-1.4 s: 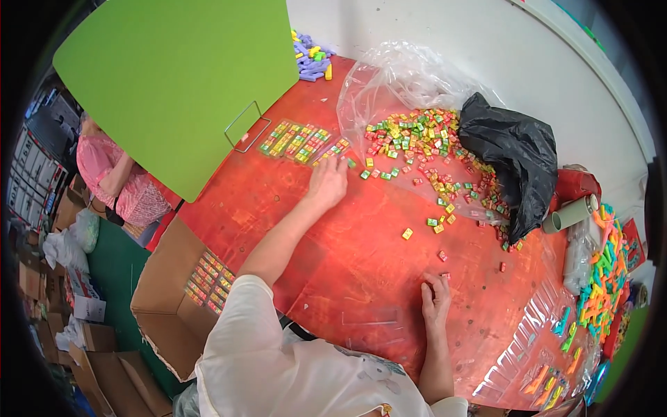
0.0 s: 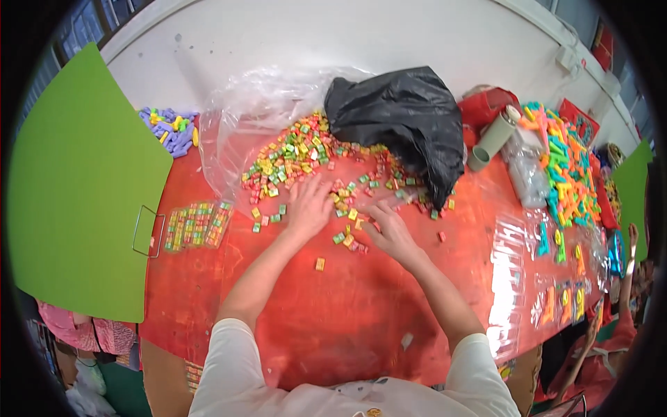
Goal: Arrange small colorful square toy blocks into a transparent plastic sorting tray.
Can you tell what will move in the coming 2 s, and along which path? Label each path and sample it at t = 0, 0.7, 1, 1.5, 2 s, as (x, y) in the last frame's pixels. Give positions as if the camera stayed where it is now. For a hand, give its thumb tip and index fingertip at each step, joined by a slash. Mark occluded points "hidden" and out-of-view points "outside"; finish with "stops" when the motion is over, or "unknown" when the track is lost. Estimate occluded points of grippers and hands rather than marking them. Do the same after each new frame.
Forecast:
bunch of small colorful square blocks: (304, 158) (331, 195) (336, 243) (338, 253) (337, 259)
left hand: (331, 199)/(328, 184) (328, 179)/(324, 165) (339, 232)/(335, 208) (323, 291)/(326, 278) (331, 304)/(331, 279)
right hand: (363, 225)/(359, 212) (332, 164)/(330, 157) (342, 226)/(342, 203) (357, 318)/(350, 292) (361, 349)/(360, 326)

